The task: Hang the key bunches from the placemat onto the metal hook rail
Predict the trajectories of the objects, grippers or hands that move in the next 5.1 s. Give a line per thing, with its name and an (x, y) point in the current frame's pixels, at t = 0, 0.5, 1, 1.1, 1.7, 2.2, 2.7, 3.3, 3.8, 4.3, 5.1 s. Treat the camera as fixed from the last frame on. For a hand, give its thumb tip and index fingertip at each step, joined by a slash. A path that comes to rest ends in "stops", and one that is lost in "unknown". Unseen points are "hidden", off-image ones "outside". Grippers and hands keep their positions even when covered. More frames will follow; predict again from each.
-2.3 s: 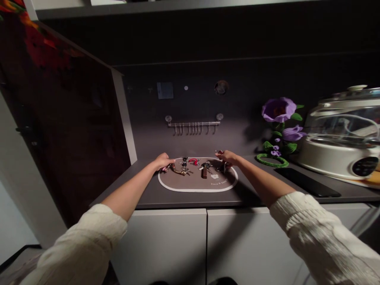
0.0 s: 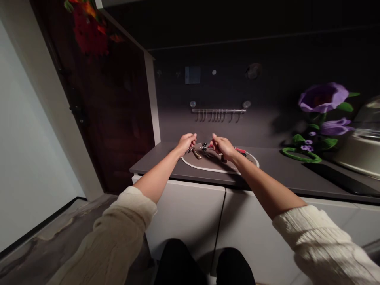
key bunch with brass fob: (196, 154) (196, 154) (196, 154) (196, 154) (196, 153) (197, 150) (198, 147) (200, 143) (202, 134) (199, 125) (198, 127)
left hand: (197, 133)/(195, 140) (192, 138)/(193, 139) (195, 145)/(192, 146) (194, 146)/(192, 147) (195, 143)/(195, 145) (195, 138)/(195, 139) (195, 135)/(194, 137) (195, 135)/(196, 137) (191, 135)/(192, 136) stops
right hand: (213, 132)/(211, 144) (202, 140)/(201, 139) (200, 147)/(197, 146) (200, 147)/(197, 147) (199, 148)/(198, 147) (199, 144)/(196, 143) (198, 138)/(197, 140) (199, 136)/(200, 138) (202, 125)/(202, 128) (201, 117)/(201, 117) (200, 119)/(200, 119)

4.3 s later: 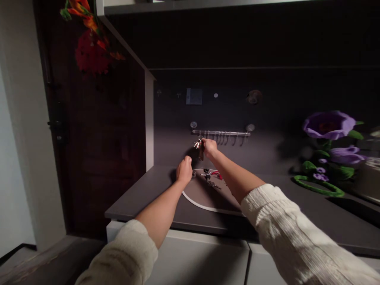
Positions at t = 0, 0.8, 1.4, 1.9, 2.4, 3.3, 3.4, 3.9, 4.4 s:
left hand: (190, 160)/(192, 161) (189, 159)/(191, 161) (188, 159)/(190, 160) (188, 163)/(190, 164) (193, 173)/(191, 173) (195, 168)/(195, 167) (196, 167)/(196, 166) (199, 166)/(200, 165) (200, 168)/(200, 166)
right hand: (202, 138)/(203, 139) (200, 141)/(201, 141) (201, 148)/(200, 148) (201, 164)/(201, 161) (203, 174)/(198, 173) (200, 169)/(199, 167) (200, 168)/(200, 166) (200, 165)/(202, 167) (202, 164)/(202, 165)

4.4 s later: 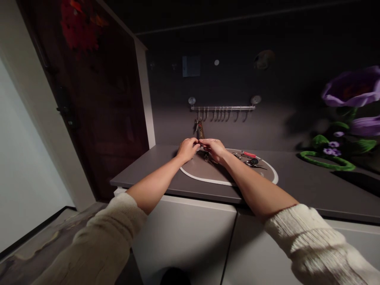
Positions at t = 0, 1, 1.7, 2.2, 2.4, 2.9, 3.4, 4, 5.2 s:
key bunch with pink loop strap: (195, 152) (200, 149) (204, 131) (202, 124) (202, 125) (204, 129) stops
right hand: (200, 141)/(200, 141) (201, 138)/(202, 141) (207, 121)/(207, 121) (207, 116)/(206, 114) (206, 117)/(205, 116) (206, 120)/(206, 120) (206, 123)/(206, 124) (210, 142)/(211, 139) (210, 150)/(208, 150)

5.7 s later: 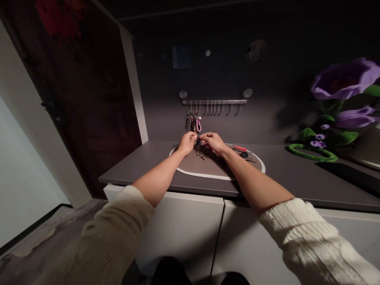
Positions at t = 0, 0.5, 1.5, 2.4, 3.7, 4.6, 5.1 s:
small black-headed key bunch: (198, 145) (199, 142) (202, 116) (202, 119) (200, 116) stops
left hand: (196, 136)/(198, 138) (197, 136)/(200, 137) (193, 138)/(197, 139) (192, 138)/(196, 139) (199, 150)/(195, 153) (200, 146)/(199, 147) (200, 141)/(199, 142)
right hand: (201, 138)/(200, 138) (201, 138)/(202, 139) (204, 111)/(203, 111) (204, 114)/(203, 114) (204, 150)/(202, 150) (204, 149)/(202, 149) (202, 143)/(202, 144)

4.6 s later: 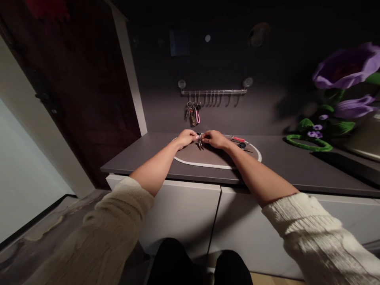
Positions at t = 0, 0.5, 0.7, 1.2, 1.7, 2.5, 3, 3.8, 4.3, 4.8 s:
small bunch of silver keys: (200, 143) (199, 141) (200, 140) (200, 139) (203, 132) (206, 107) (207, 107) (206, 111) stops
right hand: (203, 140)/(201, 140) (201, 134)/(201, 135) (200, 133)/(202, 135) (201, 131)/(203, 133) (203, 123)/(206, 125) (209, 102)/(209, 100) (209, 102)/(209, 99) (209, 107)/(209, 104) (208, 116)/(210, 113) (206, 136)/(205, 135)

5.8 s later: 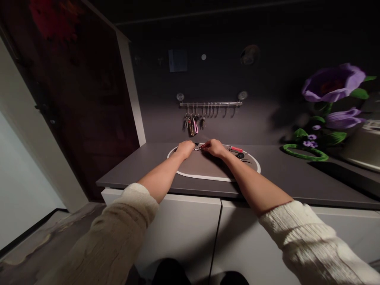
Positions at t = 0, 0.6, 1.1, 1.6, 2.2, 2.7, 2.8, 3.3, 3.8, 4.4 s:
small ring of grey metal keys: (197, 145) (196, 142) (198, 141) (199, 141) (200, 142) (203, 140) (203, 140) (209, 127) (210, 119) (209, 121)
left hand: (192, 148)/(193, 150) (191, 143)/(194, 144) (197, 142)/(197, 144) (196, 142)/(197, 144) (197, 142)/(197, 143) (201, 145)/(201, 146) (201, 145)/(202, 146) (198, 145)/(199, 148) stops
right hand: (205, 151)/(203, 149) (203, 148)/(202, 146) (198, 145)/(198, 141) (200, 142)/(200, 140) (202, 137)/(203, 137) (204, 135)/(206, 136) (204, 135)/(205, 135) (208, 120)/(210, 123) (211, 111)/(212, 110) (210, 115)/(211, 113)

